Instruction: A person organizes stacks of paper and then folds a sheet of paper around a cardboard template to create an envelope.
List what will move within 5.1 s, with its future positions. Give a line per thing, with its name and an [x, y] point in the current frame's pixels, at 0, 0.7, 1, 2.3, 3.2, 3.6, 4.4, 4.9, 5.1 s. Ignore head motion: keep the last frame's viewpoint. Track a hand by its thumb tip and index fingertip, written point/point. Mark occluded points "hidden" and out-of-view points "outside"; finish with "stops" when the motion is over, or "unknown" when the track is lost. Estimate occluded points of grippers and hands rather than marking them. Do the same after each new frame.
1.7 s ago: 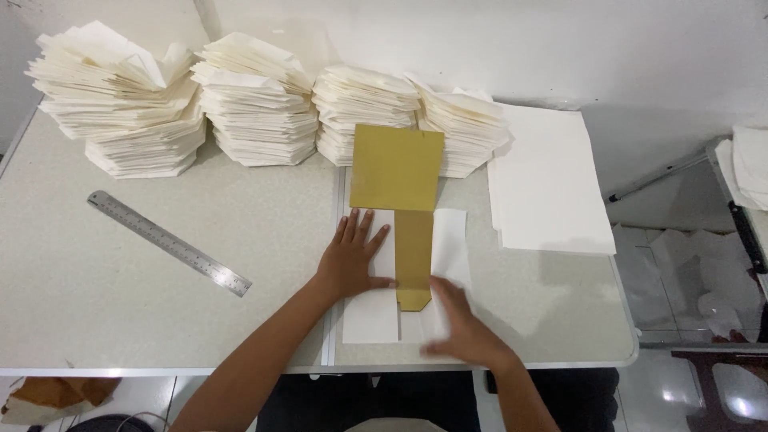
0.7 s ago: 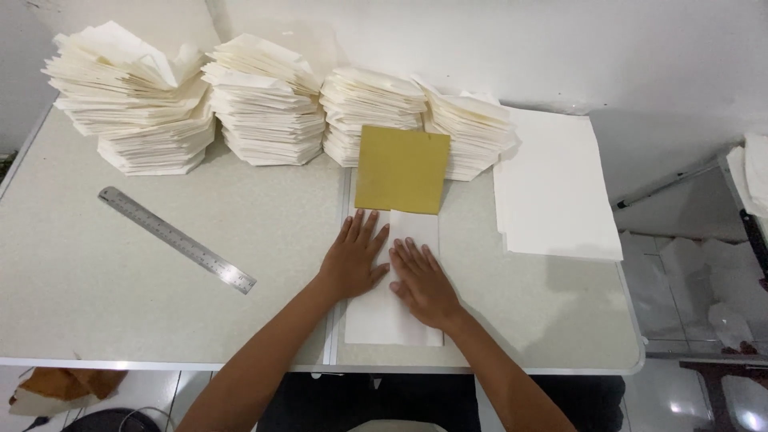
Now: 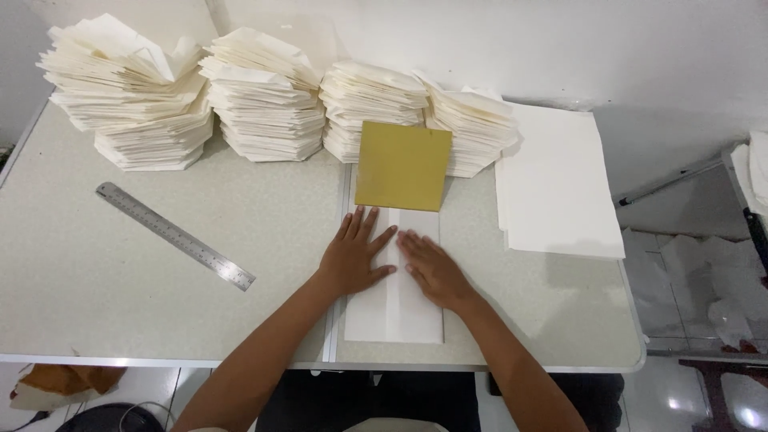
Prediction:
left hand: [398, 266]/[396, 228] [401, 302]/[394, 229] [401, 305]/[395, 229] [401, 305]/[394, 230] [381, 344]/[387, 265] [372, 291]/[347, 228] [411, 266]/[392, 223] [408, 255]/[399, 223] [407, 255]/[396, 220]
right hand: [405, 265]/[396, 241] [424, 291]/[438, 230] [427, 336]/[438, 250] [425, 332]/[434, 253] [397, 245]/[401, 218] [399, 244]/[405, 218] [397, 244]/[404, 216] [403, 228]/[418, 199] [412, 218]/[449, 179]

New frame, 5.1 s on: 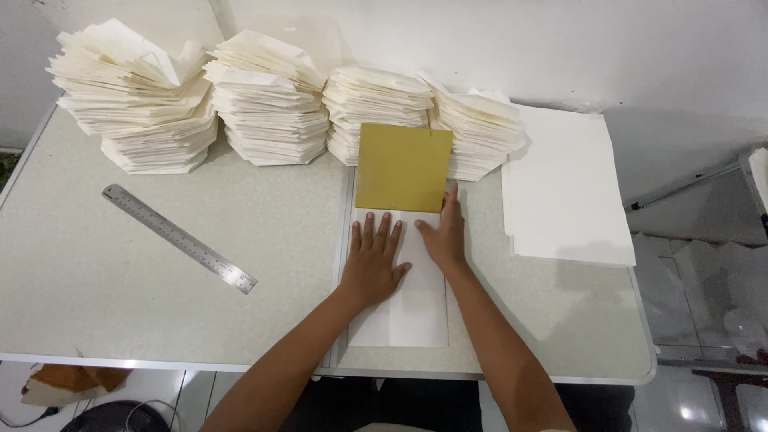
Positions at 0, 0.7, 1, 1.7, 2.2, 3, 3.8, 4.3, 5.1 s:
mustard cardboard template: [403, 169] [400, 231] [399, 234] [408, 225] [408, 226] [408, 226] [407, 220] [411, 219] [415, 218]
white paper sheet: [404, 284] [401, 313] [400, 317] [388, 301] [402, 304] [402, 306] [393, 282] [395, 283] [412, 284]
left hand: [410, 261]/[400, 225] [398, 269]/[354, 225] [358, 299]/[353, 231] [393, 235]/[391, 205] [393, 236]/[390, 206] [393, 237]/[391, 206] [394, 237]/[391, 206] [411, 246]/[400, 233] [407, 235]/[400, 231]
right hand: [416, 223]/[454, 184] [440, 240]/[428, 222] [448, 239]/[428, 221] [398, 329]/[390, 313] [381, 365]/[382, 334] [361, 358]/[382, 327] [361, 321]/[402, 278] [371, 308]/[399, 262] [376, 357]/[403, 310]

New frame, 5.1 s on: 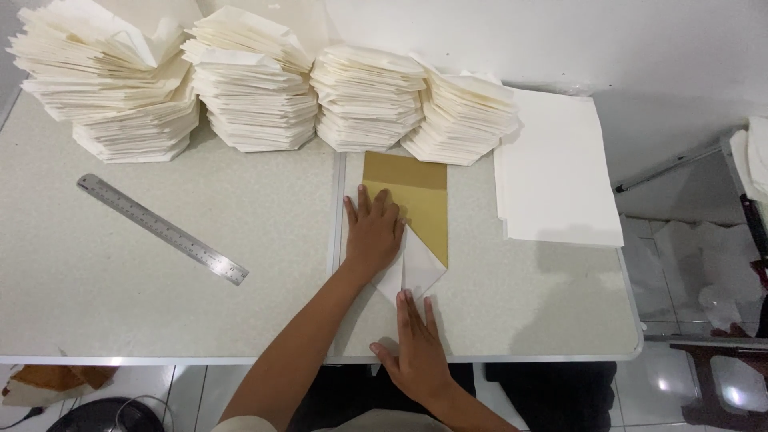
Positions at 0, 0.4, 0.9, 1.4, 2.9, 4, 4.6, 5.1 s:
left hand: [400, 220]/[393, 216] [398, 219]/[393, 216] [398, 224]/[391, 220] [399, 223]/[391, 219] [399, 216]/[391, 207] [395, 214]/[389, 204] [385, 247]/[377, 221] [383, 258]/[372, 247]
right hand: [373, 343]/[399, 295] [385, 296]/[405, 248] [416, 245]/[418, 211] [402, 225]/[408, 207] [399, 314]/[426, 254] [376, 303]/[391, 248] [385, 244]/[400, 209] [412, 261]/[426, 258]

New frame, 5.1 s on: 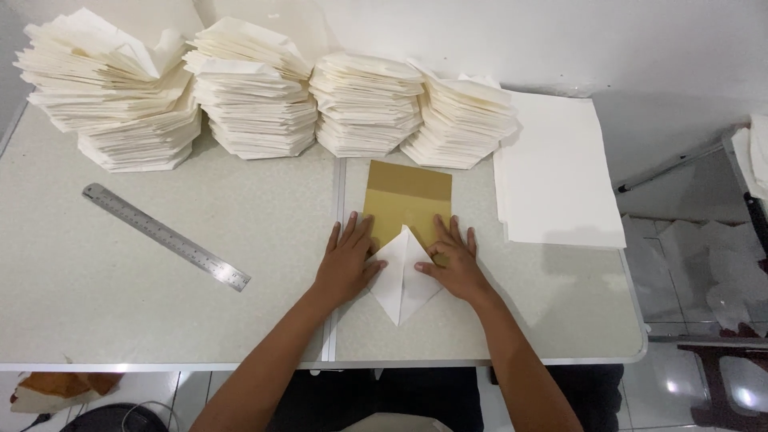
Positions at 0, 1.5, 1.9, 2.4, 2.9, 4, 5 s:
mustard cardboard template: [407, 206] [408, 210] [407, 210] [406, 214] [401, 219] stops
white paper sheet: [400, 275] [402, 283] [403, 286] [405, 293] [406, 299] [407, 300] [399, 301]
left hand: [385, 262]/[373, 252] [398, 257]/[390, 251] [388, 259]/[384, 255] [390, 270]/[387, 266] [389, 280]/[390, 276] [388, 292]/[397, 289] [383, 281]/[382, 266]
right hand: [413, 265]/[427, 262] [408, 260]/[417, 259] [412, 263]/[419, 261] [416, 273]/[420, 268] [415, 280]/[419, 275] [403, 291]/[425, 273] [401, 284]/[388, 270]

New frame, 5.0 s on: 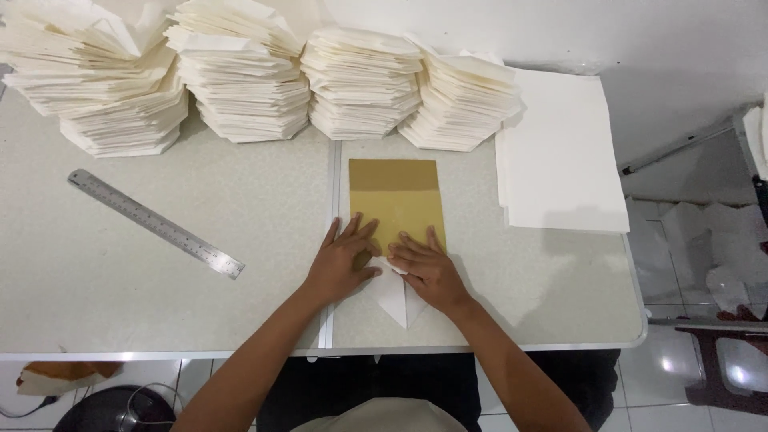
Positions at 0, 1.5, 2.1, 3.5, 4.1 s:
mustard cardboard template: [396, 206] [395, 211] [397, 212] [391, 201] [390, 191]
white paper sheet: [396, 289] [407, 288] [396, 295] [389, 267] [389, 259]
left hand: [380, 270]/[379, 254] [387, 300]/[392, 265] [371, 310]/[384, 268] [384, 289]/[386, 256] [378, 277]/[384, 247]
right hand: [398, 272]/[385, 258] [420, 287]/[426, 252] [411, 324]/[415, 268] [394, 288]/[395, 275] [393, 265]/[397, 262]

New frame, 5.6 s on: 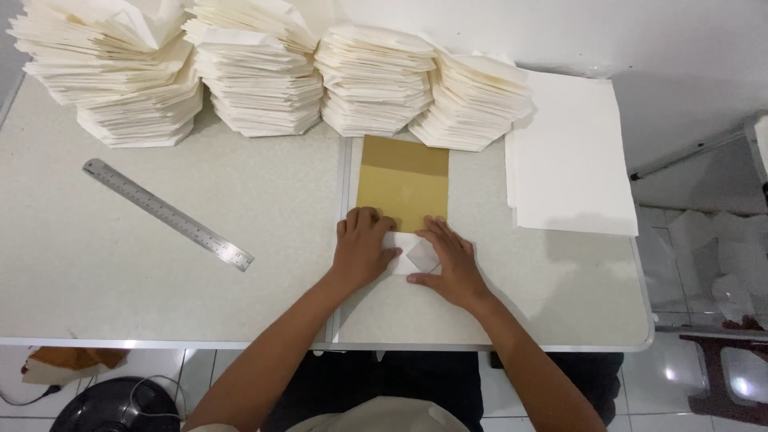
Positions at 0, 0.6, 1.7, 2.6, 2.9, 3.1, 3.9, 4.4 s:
mustard cardboard template: [403, 185] [404, 183] [403, 191] [398, 200] [407, 197] [431, 211] [432, 215] [427, 220]
white paper sheet: [409, 253] [404, 249] [409, 254] [409, 270] [402, 268] [396, 261] [397, 270] [401, 274]
left hand: [395, 252]/[392, 229] [399, 249]/[390, 235] [392, 255]/[392, 248] [392, 280]/[402, 257] [382, 276]/[399, 267] [379, 274]/[395, 265] [367, 274]/[372, 257] [363, 272]/[371, 259]
right hand: [405, 277]/[417, 233] [382, 270]/[410, 204] [404, 267]/[418, 254] [410, 284]/[401, 262] [410, 292]/[399, 264] [391, 318]/[395, 266] [406, 322]/[408, 292] [432, 195]/[464, 160]

